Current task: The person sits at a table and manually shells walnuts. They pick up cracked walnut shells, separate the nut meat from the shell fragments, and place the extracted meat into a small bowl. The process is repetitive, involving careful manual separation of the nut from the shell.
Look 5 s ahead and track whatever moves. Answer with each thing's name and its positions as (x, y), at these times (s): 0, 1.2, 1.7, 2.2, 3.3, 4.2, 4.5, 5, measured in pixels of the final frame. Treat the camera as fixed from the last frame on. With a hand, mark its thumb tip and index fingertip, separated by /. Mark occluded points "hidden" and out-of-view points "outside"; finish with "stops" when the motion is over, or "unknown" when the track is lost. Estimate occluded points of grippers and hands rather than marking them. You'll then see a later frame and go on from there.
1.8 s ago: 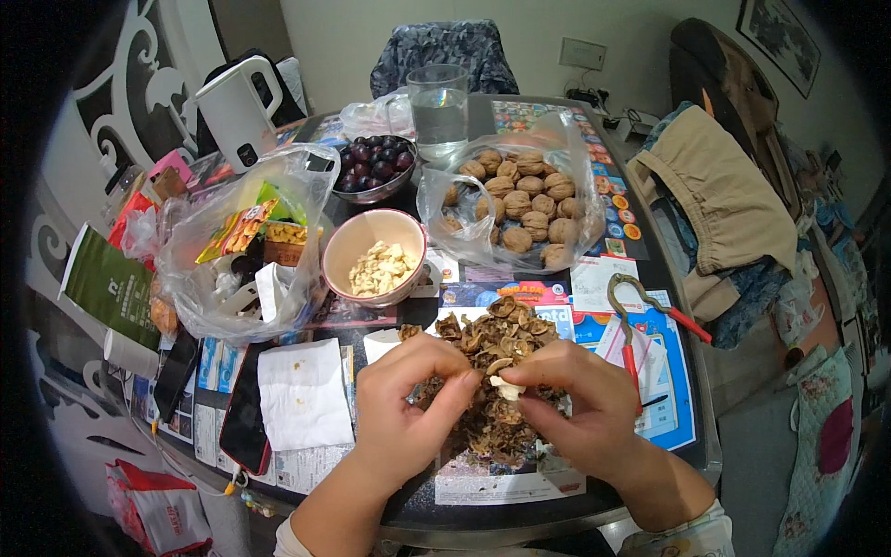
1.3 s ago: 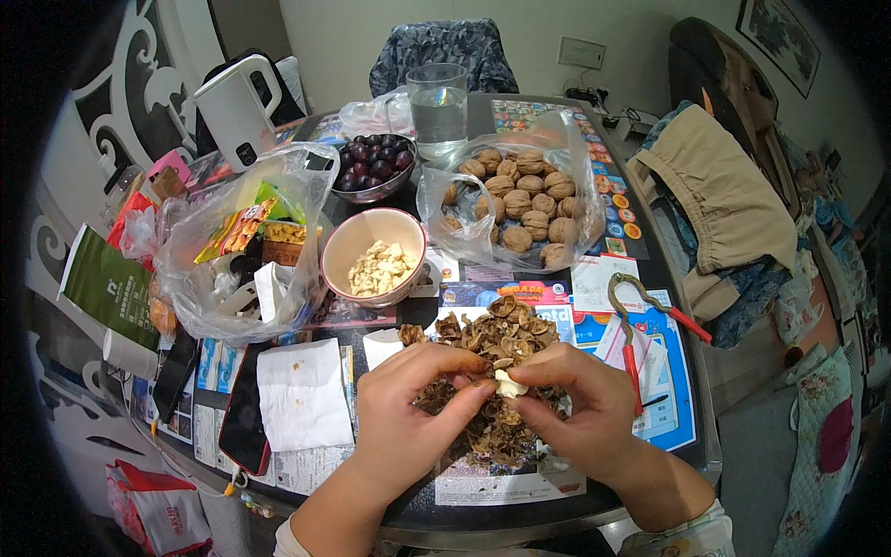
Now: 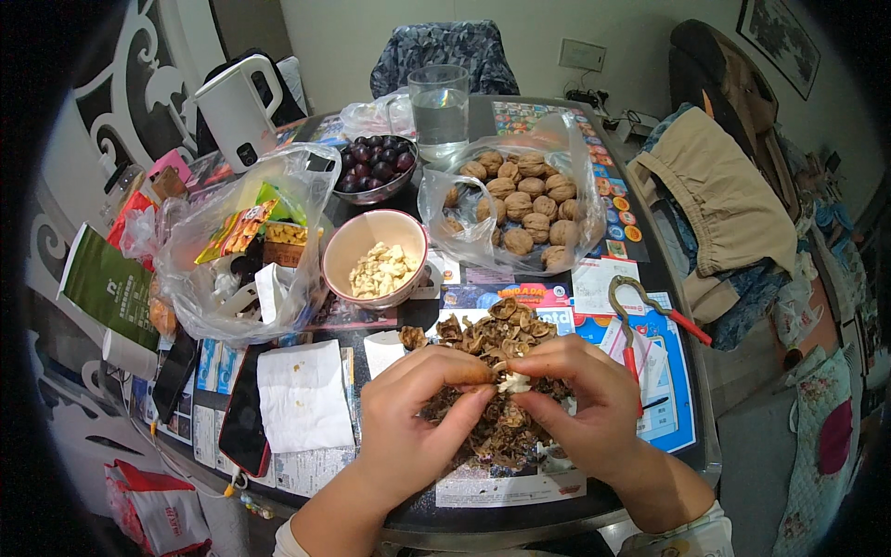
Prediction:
left hand: (487, 392)/(481, 377) (484, 391)/(485, 376) (483, 393)/(484, 382) (482, 384)/(469, 366) (484, 386)/(479, 373) (477, 387)/(475, 374) (476, 393)/(473, 382) (469, 386)/(460, 381)

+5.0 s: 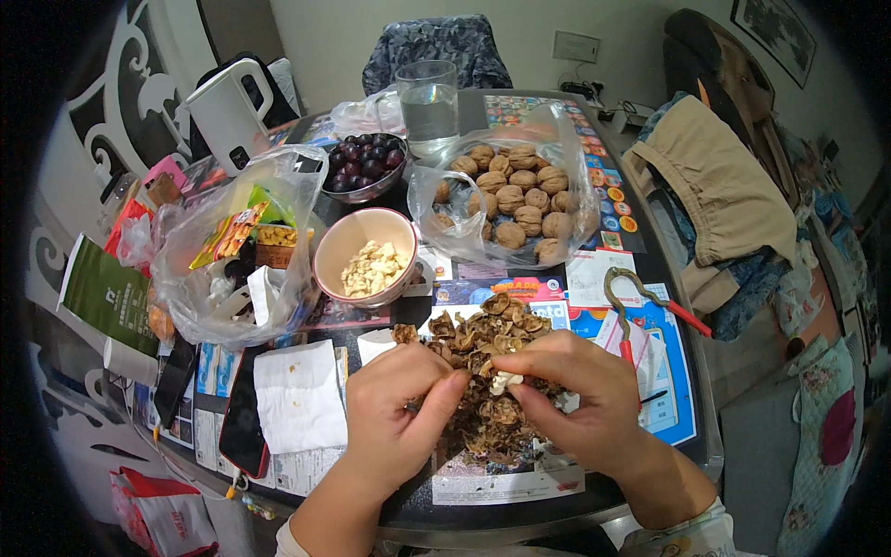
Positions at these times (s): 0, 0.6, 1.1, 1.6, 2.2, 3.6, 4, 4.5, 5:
left hand: (459, 384)/(450, 379) (478, 389)/(475, 376) (474, 393)/(469, 383) (463, 384)/(459, 382) (472, 389)/(462, 369) (473, 386)/(466, 375) (465, 388)/(460, 379) (478, 393)/(476, 376) (479, 394)/(473, 371)
right hand: (515, 392)/(502, 361) (518, 391)/(501, 359) (516, 401)/(497, 375) (519, 392)/(510, 355) (502, 403)/(504, 359) (501, 405)/(504, 364) (534, 363)/(516, 374) (521, 377)/(499, 364) (523, 391)/(507, 369)

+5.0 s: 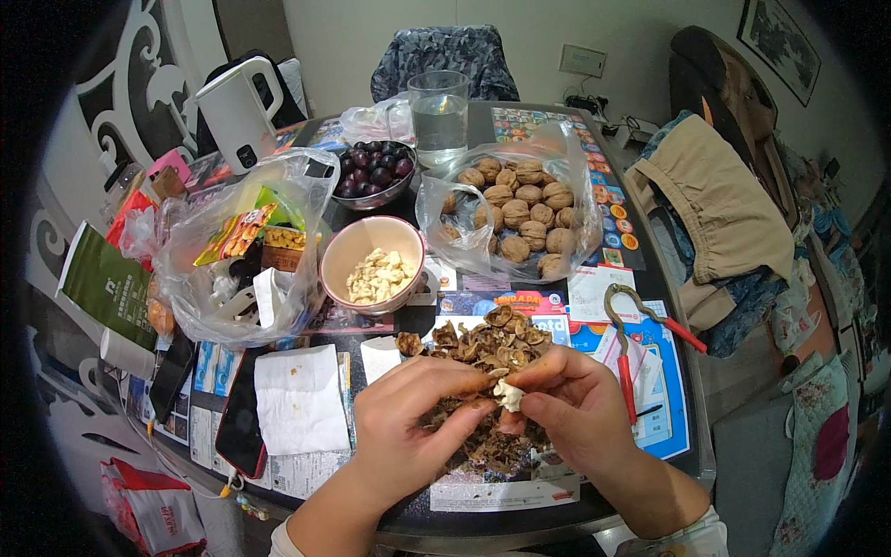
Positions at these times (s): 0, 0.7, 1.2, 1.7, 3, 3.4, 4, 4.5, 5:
left hand: (483, 403)/(477, 381) (484, 405)/(474, 382) (481, 401)/(482, 380) (477, 401)/(482, 380) (479, 400)/(473, 381) (477, 396)/(474, 381) (466, 396)/(464, 388) (481, 396)/(468, 379) (475, 391)/(469, 379)
right hand: (526, 401)/(511, 379) (509, 418)/(503, 391) (509, 413)/(503, 385) (517, 408)/(510, 384) (518, 401)/(515, 373) (502, 408)/(504, 383) (506, 406)/(500, 383) (518, 398)/(506, 374) (513, 396)/(503, 372)

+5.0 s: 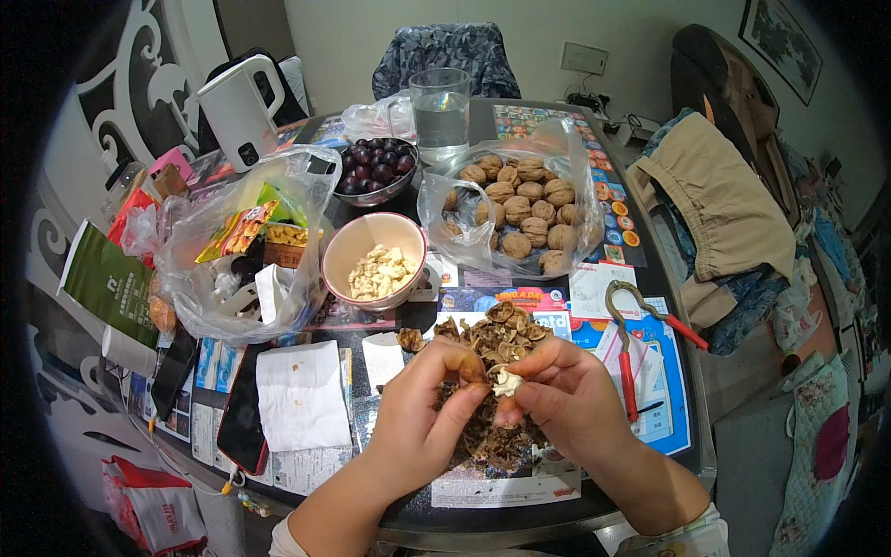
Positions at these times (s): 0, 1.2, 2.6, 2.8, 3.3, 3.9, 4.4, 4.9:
right hand: (519, 391)/(508, 368) (518, 398)/(513, 376) (523, 397)/(508, 367) (521, 399)/(504, 364) (511, 408)/(506, 368) (512, 407)/(508, 367) (500, 414)/(499, 378) (511, 409)/(510, 378)

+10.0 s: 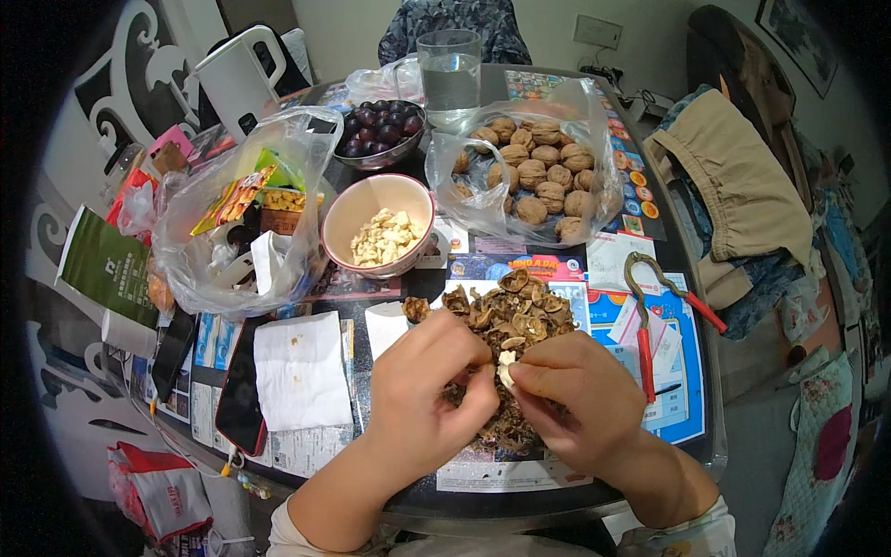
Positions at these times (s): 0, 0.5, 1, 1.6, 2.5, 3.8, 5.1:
left hand: (482, 367)/(479, 362) (492, 363)/(483, 347) (486, 363)/(481, 348) (483, 364)/(483, 354) (473, 363)/(469, 355) (489, 362)/(477, 348) (477, 358)/(468, 343)
right hand: (516, 392)/(515, 371) (518, 386)/(529, 363) (521, 390)/(527, 355) (520, 398)/(515, 362) (519, 388)/(525, 362) (520, 383)/(528, 356) (526, 382)/(537, 354)

